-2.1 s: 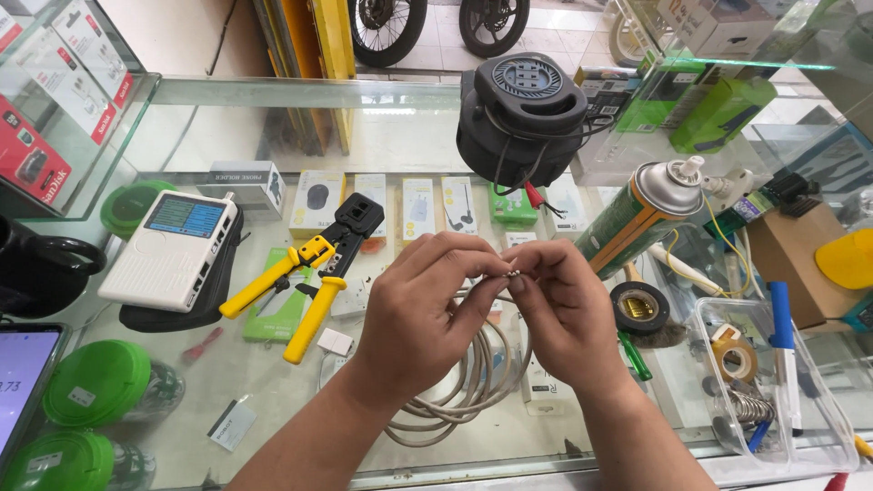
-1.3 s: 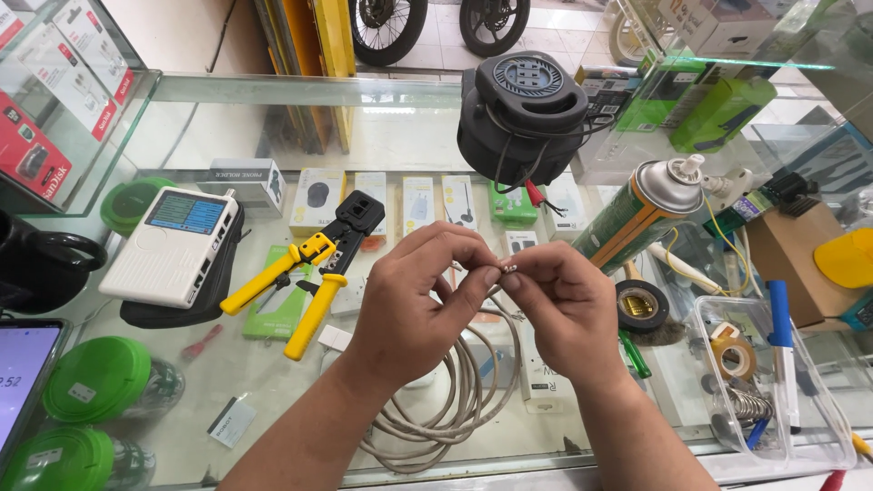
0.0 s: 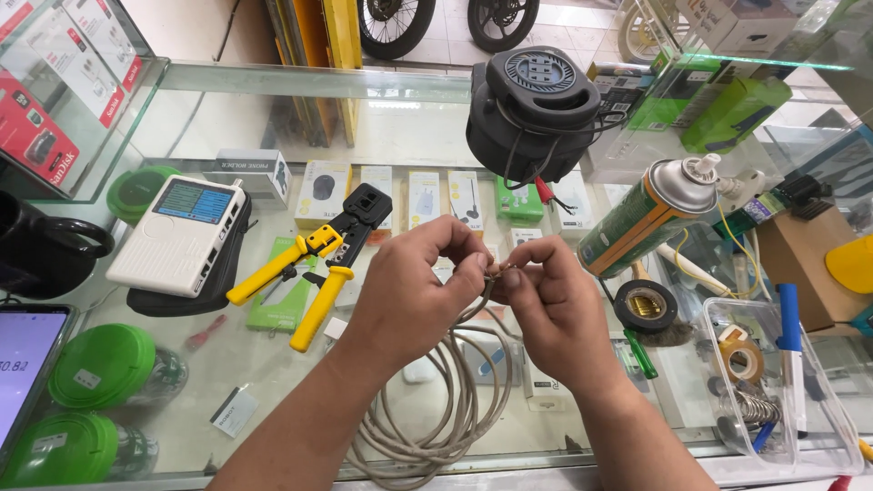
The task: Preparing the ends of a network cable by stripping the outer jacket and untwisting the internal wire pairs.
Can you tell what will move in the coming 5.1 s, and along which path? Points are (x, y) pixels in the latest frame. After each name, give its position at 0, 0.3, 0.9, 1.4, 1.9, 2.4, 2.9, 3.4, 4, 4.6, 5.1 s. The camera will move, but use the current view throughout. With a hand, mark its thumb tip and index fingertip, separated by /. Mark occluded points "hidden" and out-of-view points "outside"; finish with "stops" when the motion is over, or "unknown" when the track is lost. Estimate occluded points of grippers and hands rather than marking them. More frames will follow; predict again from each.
coiled grey network cable: (439, 402) (445, 394) (458, 388) (459, 400) (458, 402) (453, 403) (441, 387) (423, 389) (482, 395) (485, 409) (463, 379)
left hand: (481, 256)/(482, 263) (457, 258)/(477, 226) (525, 268)/(540, 264) (523, 288)/(535, 287) (531, 296)/(541, 297) (521, 293)/(531, 292) (497, 236)/(502, 233) (473, 231)/(486, 226) (543, 293)/(549, 295) (513, 254)/(513, 229) (480, 252)/(479, 269)
right hand: (519, 273)/(513, 270) (540, 254)/(535, 255) (548, 255)/(540, 258) (536, 261)/(533, 262) (556, 269)/(535, 258) (547, 274)/(540, 260) (587, 231)/(597, 206) (491, 286)/(492, 280) (563, 225)/(532, 226) (541, 257)/(521, 256) (517, 260)/(519, 253)

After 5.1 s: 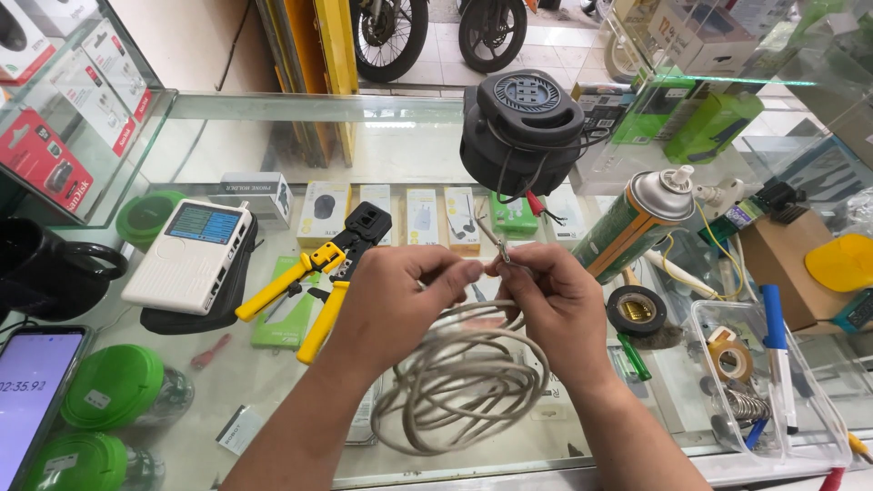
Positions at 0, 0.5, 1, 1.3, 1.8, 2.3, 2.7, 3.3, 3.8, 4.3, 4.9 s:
coiled grey network cable: (461, 382) (464, 379) (460, 384) (464, 385) (467, 381) (479, 385) (484, 389) (486, 377) (491, 374) (489, 377) (479, 378)
left hand: (472, 262)/(472, 278) (490, 278)/(498, 274) (488, 280)/(489, 276) (501, 291)/(496, 288) (496, 280)/(504, 275) (507, 290)/(509, 285) (519, 308)/(522, 290) (498, 267)/(494, 247) (497, 269)/(499, 247) (504, 280)/(492, 265) (483, 283)/(485, 282)
right hand: (508, 269)/(509, 262) (525, 266)/(527, 239) (512, 291)/(493, 278) (516, 286)/(506, 287) (513, 278)/(504, 281) (540, 307)/(528, 299) (544, 308)/(534, 302) (515, 275)/(514, 270) (516, 272)/(516, 269) (514, 284)/(516, 281) (514, 286)/(512, 279)

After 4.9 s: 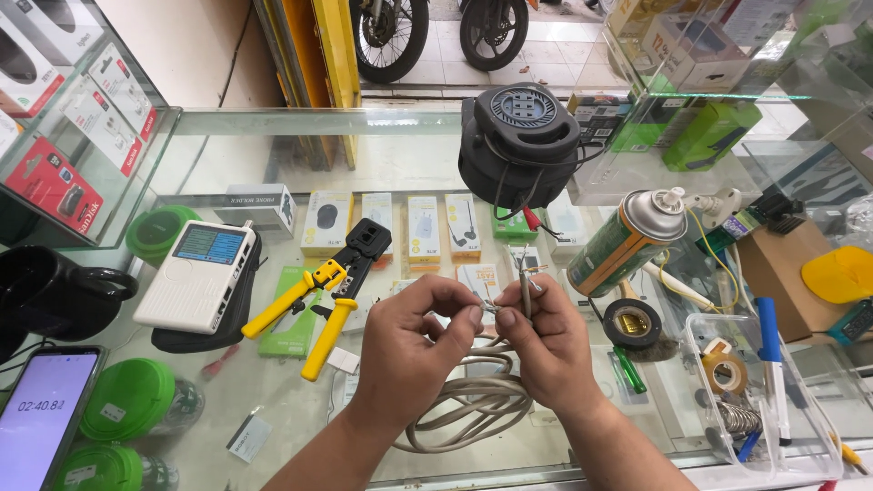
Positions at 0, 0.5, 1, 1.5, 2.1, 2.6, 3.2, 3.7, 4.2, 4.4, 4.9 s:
coiled grey network cable: (471, 404) (478, 406) (462, 406) (459, 408) (453, 404) (464, 391) (487, 375) stops
left hand: (473, 313)/(475, 312) (486, 319)/(492, 323) (486, 331)/(492, 319) (489, 329)/(487, 334) (478, 314)/(483, 316) (473, 313)/(473, 318) (489, 320)/(488, 320) (511, 338)/(507, 330) (507, 334)/(513, 323) (504, 336)/(508, 340) (497, 338)/(507, 333)
right hand: (505, 312)/(503, 303) (517, 293)/(513, 293) (512, 321)/(506, 323) (505, 338)/(499, 337) (501, 332)/(503, 332) (501, 318)/(497, 309) (532, 306)/(533, 298) (534, 319)/(536, 312) (537, 329)/(534, 326) (542, 328)/(531, 325) (528, 317)/(527, 311)

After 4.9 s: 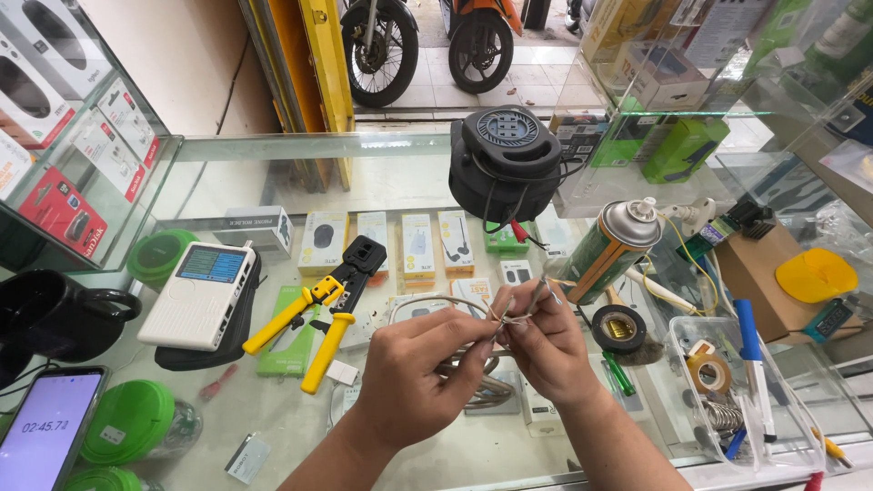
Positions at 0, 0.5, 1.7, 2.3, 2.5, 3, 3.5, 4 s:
coiled grey network cable: (480, 371) (474, 374) (484, 366) (497, 360) (491, 339) (495, 370) (491, 380) (487, 378)
left hand: (485, 339)/(495, 333) (506, 356)/(494, 351) (493, 351)/(497, 352) (379, 284)/(391, 278) (340, 313)/(350, 310) (479, 332)/(489, 307) (469, 353)/(473, 351) (458, 346)/(470, 340)
right hand: (516, 321)/(515, 315) (509, 322)/(513, 321) (535, 345)/(515, 353) (543, 302)/(524, 302) (540, 297)/(523, 300) (519, 330)/(506, 341) (513, 350)/(496, 354) (509, 350)/(496, 352)

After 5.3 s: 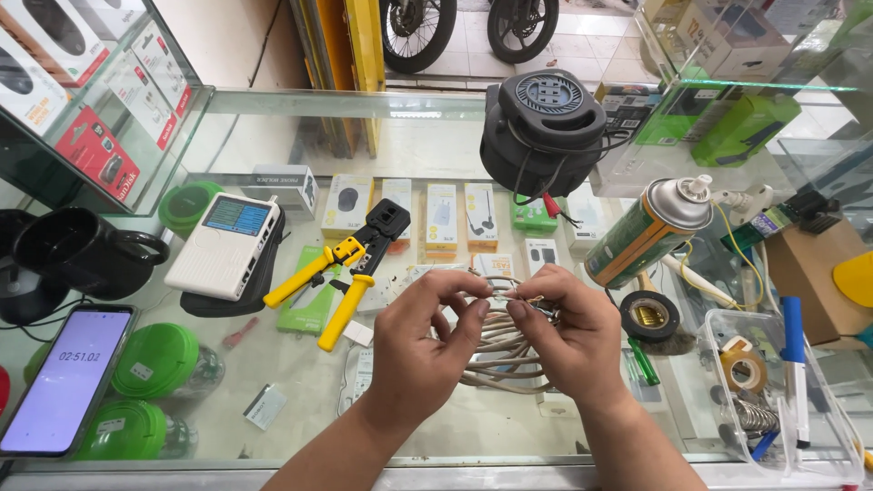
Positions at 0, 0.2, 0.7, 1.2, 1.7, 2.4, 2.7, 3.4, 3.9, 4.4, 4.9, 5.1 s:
coiled grey network cable: (502, 348) (502, 347) (509, 347) (500, 348) (504, 365) (501, 376) (502, 378) (495, 369) (477, 366) (471, 342) (469, 348) (456, 346)
left hand: (482, 303)/(481, 294) (487, 306)/(489, 300) (495, 303)/(496, 306) (487, 313)/(489, 307) (486, 315)/(488, 315) (484, 314)/(485, 319) (491, 314)/(490, 321) (484, 319)/(485, 324) (455, 292)/(460, 289) (459, 285)/(461, 281) (452, 274)/(450, 270) (450, 281)/(453, 272)
right hand: (516, 303)/(517, 300) (515, 304)/(516, 302) (516, 303)/(522, 304) (504, 310)/(509, 306) (511, 310)/(510, 315) (520, 310)/(511, 310) (519, 296)/(517, 311) (505, 313)/(505, 317) (479, 336)/(478, 292) (487, 304)/(481, 283) (480, 290)/(478, 281) (470, 290)/(469, 280)

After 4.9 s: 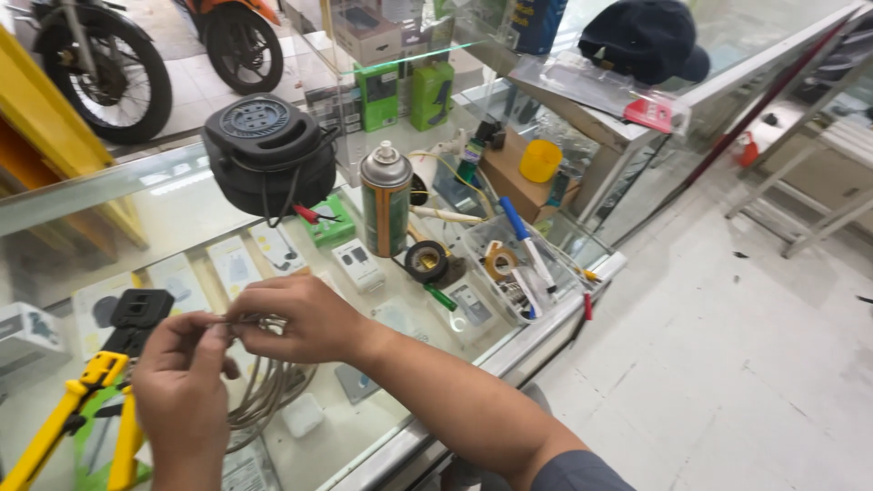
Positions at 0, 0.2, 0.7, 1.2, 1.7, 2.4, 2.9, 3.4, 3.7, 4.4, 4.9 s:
coiled grey network cable: (270, 382) (261, 388) (239, 381) (233, 383) (230, 386) (235, 388) (253, 391) (255, 373) stops
small teal lighter: hidden hidden (502, 210) (502, 210) (502, 210) (502, 210) (533, 193) (553, 182) (562, 177) (572, 192) (62, 366)
left hand: (218, 327)/(214, 324) (219, 334)/(221, 325) (224, 330)/(226, 321) (209, 331)/(219, 317) (223, 325)/(226, 319) (216, 333)/(217, 333) (226, 320)/(225, 316) (166, 320)/(189, 328) (181, 332)/(128, 324) (130, 354)/(71, 337) (117, 318)/(112, 287)
right hand: (238, 327)/(231, 320) (232, 332)/(226, 324) (242, 318)/(240, 316) (246, 305)/(243, 303) (244, 313)/(239, 309) (245, 321)/(238, 317) (252, 317)/(250, 306) (344, 317)/(329, 261) (555, 181)/(574, 184) (561, 198)/(582, 189) (294, 326)/(284, 278)

